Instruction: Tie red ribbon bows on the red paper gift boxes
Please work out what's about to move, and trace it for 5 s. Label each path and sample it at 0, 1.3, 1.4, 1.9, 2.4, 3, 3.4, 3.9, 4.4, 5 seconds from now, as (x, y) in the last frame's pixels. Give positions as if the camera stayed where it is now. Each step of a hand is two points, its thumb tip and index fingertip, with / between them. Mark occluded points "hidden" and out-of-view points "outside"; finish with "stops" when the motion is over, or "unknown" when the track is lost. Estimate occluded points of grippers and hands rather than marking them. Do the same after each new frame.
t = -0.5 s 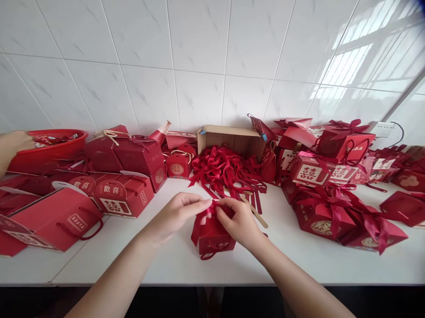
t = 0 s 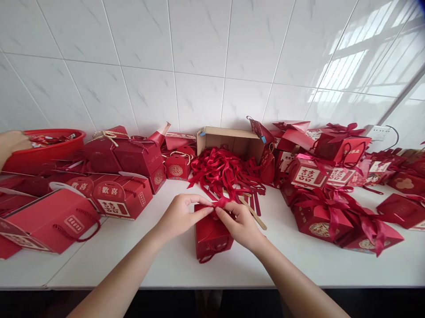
red gift box with gold emblem: (214, 235) (210, 238) (209, 238) (209, 242) (207, 244) (206, 243) (206, 242) (206, 243) stops
red satin ribbon: (218, 205) (212, 207) (212, 208) (210, 227) (209, 227) (209, 238) (210, 238) (210, 239) (211, 238) (213, 229)
left hand: (214, 209)/(213, 209) (208, 206)/(206, 204) (208, 213)/(208, 212) (206, 217)/(207, 220) (206, 219)/(205, 220) (202, 211)/(203, 214) (203, 216)/(202, 221) (203, 227)/(202, 229) (206, 214)/(196, 221) (214, 221)/(212, 224)
right hand: (216, 209)/(217, 221) (212, 210)/(209, 223) (211, 211)/(207, 224) (230, 221)/(224, 218) (210, 215)/(209, 211) (220, 233)/(199, 234) (220, 231)/(199, 239) (220, 230)/(200, 240) (221, 232)/(201, 239) (225, 219)/(216, 224)

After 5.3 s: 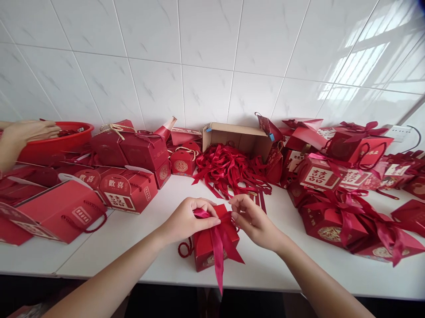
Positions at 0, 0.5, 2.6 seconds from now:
left hand: (221, 221)/(217, 222) (221, 218)/(219, 221) (224, 225)/(201, 224)
right hand: (234, 214)/(230, 209) (222, 215)/(220, 224) (227, 219)/(234, 222)

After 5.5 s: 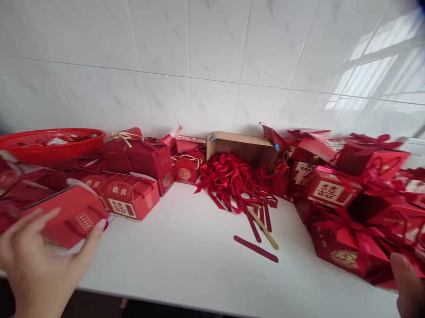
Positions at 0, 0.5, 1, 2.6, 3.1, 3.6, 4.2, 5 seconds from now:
red gift box with white double-happiness panel: (70, 216) (123, 231) (189, 249) (212, 218) (212, 219) (215, 222) stops
red satin ribbon: hidden hidden hidden hidden (247, 205) (256, 205) (256, 217) (247, 219)

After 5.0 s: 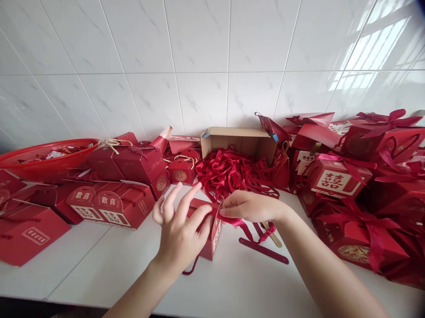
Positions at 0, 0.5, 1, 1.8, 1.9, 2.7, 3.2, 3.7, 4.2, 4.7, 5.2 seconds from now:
red gift box with white double-happiness panel: (205, 229) (201, 229) (202, 229) (203, 238) (203, 238) (203, 239) (206, 243) (203, 242) (205, 243) (209, 251) (205, 256)
red satin ribbon: (238, 223) (231, 186) (280, 221) (220, 224) (221, 224) (222, 224) (225, 227) (203, 218) (225, 217) (225, 217) (212, 224)
left hand: (209, 211)/(209, 209) (192, 192)/(188, 185) (199, 203)/(198, 206) (203, 213)/(202, 212) (203, 212)/(202, 211) (203, 213)/(201, 211) (206, 219)/(210, 209) (162, 221)/(160, 227) (187, 236)/(176, 260) (185, 248)/(191, 230) (167, 226)/(170, 209)
right hand: (222, 215)/(239, 218) (236, 177)/(235, 190) (240, 184)/(244, 198) (203, 213)/(214, 222) (204, 214)/(214, 221) (203, 213)/(212, 221) (200, 209)/(199, 218) (228, 203)/(232, 211) (237, 275)/(233, 251) (236, 259)/(232, 243) (264, 231)/(259, 223)

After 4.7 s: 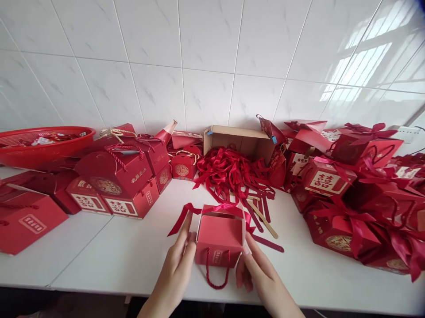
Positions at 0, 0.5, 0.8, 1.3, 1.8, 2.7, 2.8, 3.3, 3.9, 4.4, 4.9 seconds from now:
red satin ribbon: (219, 209) (218, 215) (218, 217) (220, 215) (219, 215) (220, 215) (215, 218) (218, 223) (231, 165) (224, 189) (219, 184)
left hand: (195, 235)/(198, 220) (178, 215)/(178, 200) (173, 214)/(174, 215) (174, 212)/(171, 222) (164, 198)/(167, 210) (196, 161)/(200, 173) (203, 159)/(204, 164) (205, 161)/(210, 166) (227, 166)/(224, 175) (223, 180)/(224, 169) (204, 165)/(209, 157)
right hand: (243, 244)/(235, 233) (268, 220)/(263, 214) (275, 214)/(269, 216) (276, 222)/(274, 224) (290, 210)/(283, 212) (263, 168)/(258, 166) (258, 162)/(254, 159) (267, 153)/(258, 157) (248, 164)/(242, 168) (238, 183)/(227, 188) (241, 179)/(227, 174)

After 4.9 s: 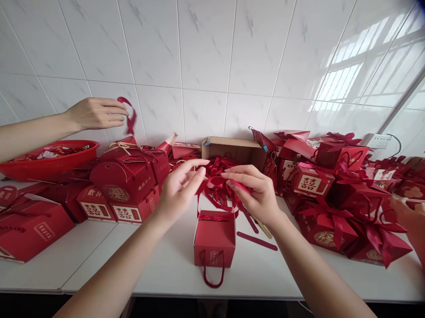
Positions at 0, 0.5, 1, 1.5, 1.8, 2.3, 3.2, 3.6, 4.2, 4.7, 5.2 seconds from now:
red satin ribbon: (216, 185) (218, 225) (219, 225) (218, 227) (218, 225) (219, 225) (221, 215) (220, 216) (223, 210) (220, 214) (221, 215)
left hand: (205, 170)/(208, 164) (155, 231)/(164, 225) (190, 222)/(190, 220) (211, 227)/(211, 216) (213, 226)/(201, 223) (204, 222)/(187, 232) (212, 214)/(214, 211) (205, 219)/(196, 235) (222, 210)/(221, 205) (216, 219)/(214, 220) (211, 220)/(216, 223)
right hand: (234, 181)/(223, 177) (275, 231)/(280, 245) (254, 224)/(251, 212) (223, 239)/(217, 211) (231, 225)/(232, 215) (239, 222)/(248, 234) (224, 217)/(224, 223) (223, 217)/(221, 225) (219, 215)/(232, 231) (221, 215)/(226, 213) (220, 220)/(218, 225)

